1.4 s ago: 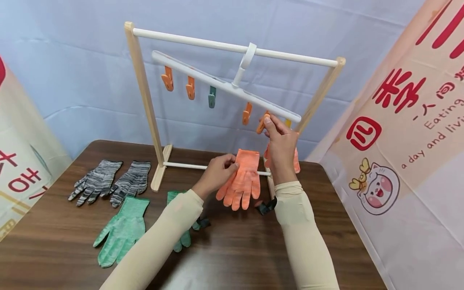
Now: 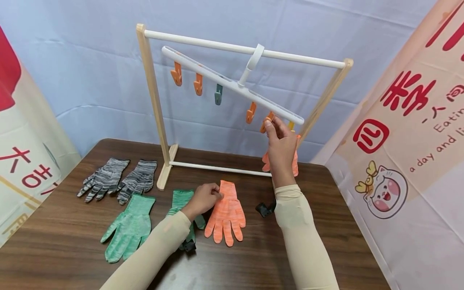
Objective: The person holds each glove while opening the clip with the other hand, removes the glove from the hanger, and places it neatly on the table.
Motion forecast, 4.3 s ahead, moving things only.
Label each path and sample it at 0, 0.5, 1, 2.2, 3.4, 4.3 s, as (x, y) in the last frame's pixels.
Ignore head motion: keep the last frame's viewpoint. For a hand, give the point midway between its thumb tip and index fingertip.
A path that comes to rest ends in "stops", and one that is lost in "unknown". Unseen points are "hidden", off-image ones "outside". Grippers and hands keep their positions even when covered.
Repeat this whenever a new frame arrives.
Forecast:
orange knit glove: (227, 213) (226, 214) (240, 212) stops
white clip hanger: (237, 88) (238, 88) (245, 92) stops
orange clip: (267, 122) (269, 121) (279, 119) stops
yellow clip: (291, 126) (291, 126) (291, 126) (291, 126) (303, 125) (302, 128)
left hand: (227, 195) (222, 199) (223, 195) (255, 175) (279, 141) (287, 149)
right hand: (273, 119) (275, 120) (281, 124) (319, 135) (305, 128) (301, 127)

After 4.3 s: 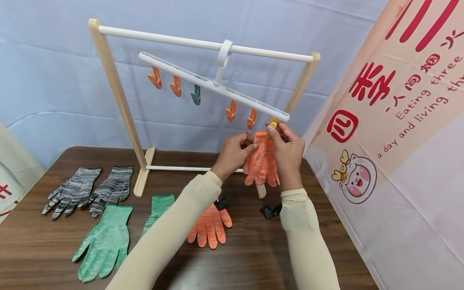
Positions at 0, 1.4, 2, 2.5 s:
orange knit glove: (262, 159) (258, 208) (253, 220) (256, 222)
left hand: (263, 145) (258, 187) (246, 201) (250, 205)

